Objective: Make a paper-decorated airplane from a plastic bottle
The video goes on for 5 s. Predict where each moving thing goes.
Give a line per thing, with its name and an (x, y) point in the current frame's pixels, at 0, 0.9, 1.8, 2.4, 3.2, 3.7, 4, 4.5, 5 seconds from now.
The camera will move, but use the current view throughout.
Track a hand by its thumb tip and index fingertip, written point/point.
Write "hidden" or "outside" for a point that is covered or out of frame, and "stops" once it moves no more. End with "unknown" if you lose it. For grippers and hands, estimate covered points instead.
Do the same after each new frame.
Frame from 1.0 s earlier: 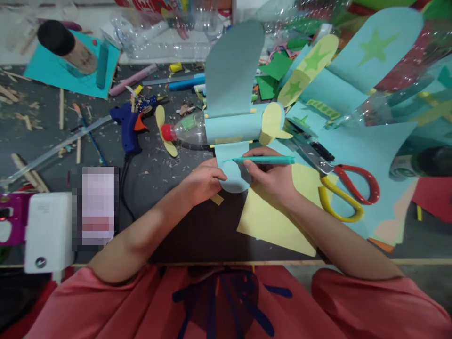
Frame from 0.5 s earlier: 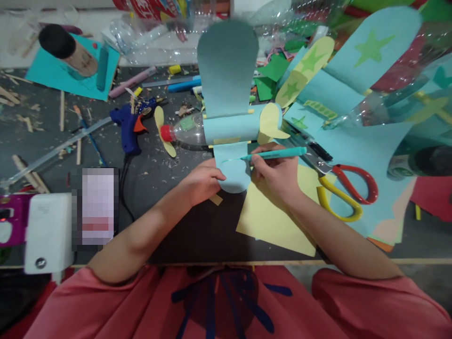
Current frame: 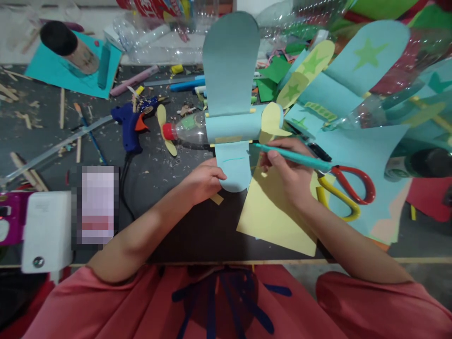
teal marker pen: (293, 156) (268, 170) (277, 166) (264, 181) (272, 158) (263, 157) (261, 159) (260, 167) (259, 182)
left hand: (229, 178)/(237, 163) (229, 180)/(237, 166) (229, 179)/(243, 161) (228, 179)/(234, 166) (227, 179)/(237, 164) (228, 179)/(239, 162) (230, 179)/(245, 159) (228, 179)/(237, 163) (227, 169)/(226, 166)
right hand: (268, 151)/(269, 150) (250, 165)/(247, 165) (253, 161)/(255, 163) (241, 178)/(240, 181) (257, 152)/(251, 153) (248, 155)/(245, 153) (246, 156)/(242, 157) (243, 164)/(241, 168) (240, 180)/(239, 188)

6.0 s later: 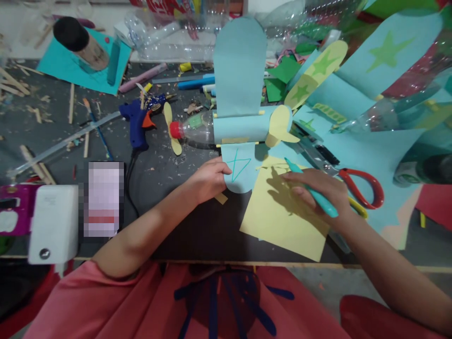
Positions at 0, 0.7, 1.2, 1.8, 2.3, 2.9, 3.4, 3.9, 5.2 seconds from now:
teal marker pen: (311, 189) (271, 154) (277, 160) (281, 167) (261, 168) (277, 168) (286, 165) (284, 162) (287, 159)
right hand: (292, 189)/(279, 181) (250, 152)/(251, 151) (260, 161)/(260, 167) (265, 168)/(266, 176) (241, 167)/(241, 168) (259, 167)/(259, 174) (271, 165)/(272, 173) (255, 156)/(261, 164) (263, 152)/(266, 164)

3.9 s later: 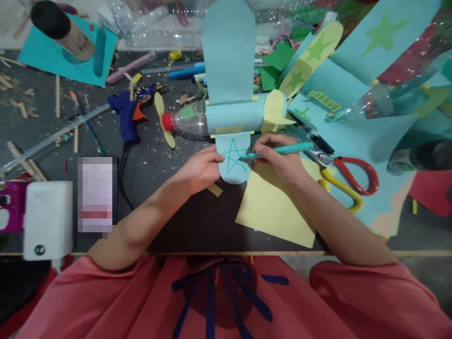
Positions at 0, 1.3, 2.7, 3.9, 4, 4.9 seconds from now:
teal marker pen: (278, 152) (281, 149) (267, 149) stops
right hand: (248, 147)/(254, 155) (256, 142)/(260, 155) (252, 147)/(247, 149) (254, 146)/(248, 149) (256, 144)/(249, 145) (257, 145)/(251, 149)

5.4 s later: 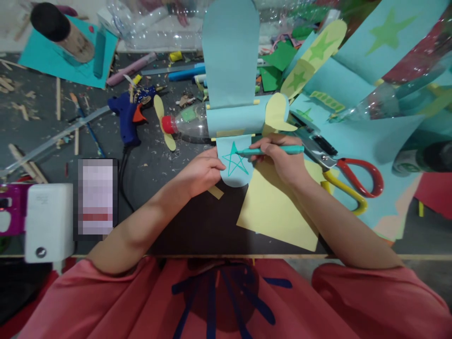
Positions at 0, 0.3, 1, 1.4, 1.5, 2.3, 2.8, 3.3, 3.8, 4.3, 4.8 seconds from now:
teal marker pen: (271, 151) (270, 151) (264, 158) (264, 157) (258, 160) (258, 161) (259, 160) stops
left hand: (229, 168)/(248, 145) (230, 169)/(248, 145) (229, 170)/(241, 152) (230, 170)/(245, 150) (230, 170)/(244, 151) (230, 170)/(242, 152) (230, 170)/(239, 154) (229, 170)/(240, 152) (230, 171)/(235, 156) (230, 170)/(235, 156) (230, 171)/(241, 152)
right hand: (256, 147)/(251, 151) (255, 148)/(250, 152) (245, 157)/(245, 160) (244, 156)/(241, 158) (242, 158)/(238, 159) (242, 158)/(239, 160) (242, 159)/(238, 161) (242, 159)/(239, 163) (242, 158)/(239, 162) stops

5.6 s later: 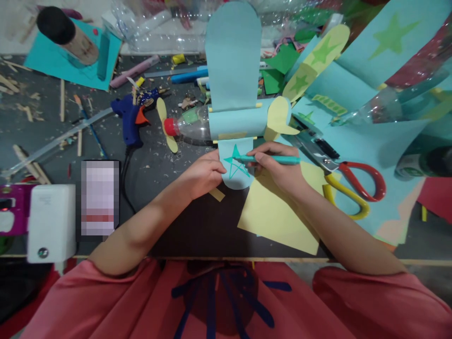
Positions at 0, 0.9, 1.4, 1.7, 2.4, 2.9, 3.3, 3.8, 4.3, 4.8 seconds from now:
left hand: (231, 173)/(241, 157) (232, 173)/(248, 151) (233, 172)/(249, 151) (233, 173)/(250, 151) (231, 172)/(249, 147) stops
right hand: (252, 156)/(249, 159) (251, 158)/(249, 162) (253, 156)/(250, 163) (255, 156)/(250, 162) (258, 155)/(252, 161) (259, 154)/(254, 161) (259, 154)/(254, 161) (261, 151)/(258, 160) stops

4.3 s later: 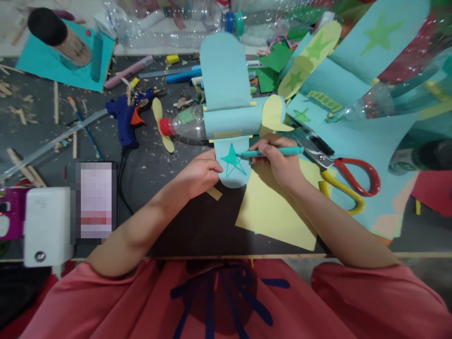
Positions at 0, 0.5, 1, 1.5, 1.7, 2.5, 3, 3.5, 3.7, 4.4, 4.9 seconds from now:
teal marker pen: (271, 153) (272, 154) (268, 150) (265, 152) (273, 151) (259, 168) (261, 170) (262, 172) (261, 172) (262, 177) (262, 177)
left hand: (226, 170)/(242, 146) (226, 170)/(243, 147) (227, 170)/(246, 144) (228, 171)/(245, 147) (227, 170)/(241, 148) (227, 170)/(235, 156) stops
right hand: (257, 149)/(255, 159) (257, 151)/(256, 159) (251, 143)/(249, 150) (248, 147)/(246, 154) (258, 143)/(251, 146) (245, 166)/(243, 166) (246, 169)/(244, 168) (247, 170)/(244, 169) (247, 170)/(243, 170) (248, 173)/(243, 173) (248, 175)/(243, 177)

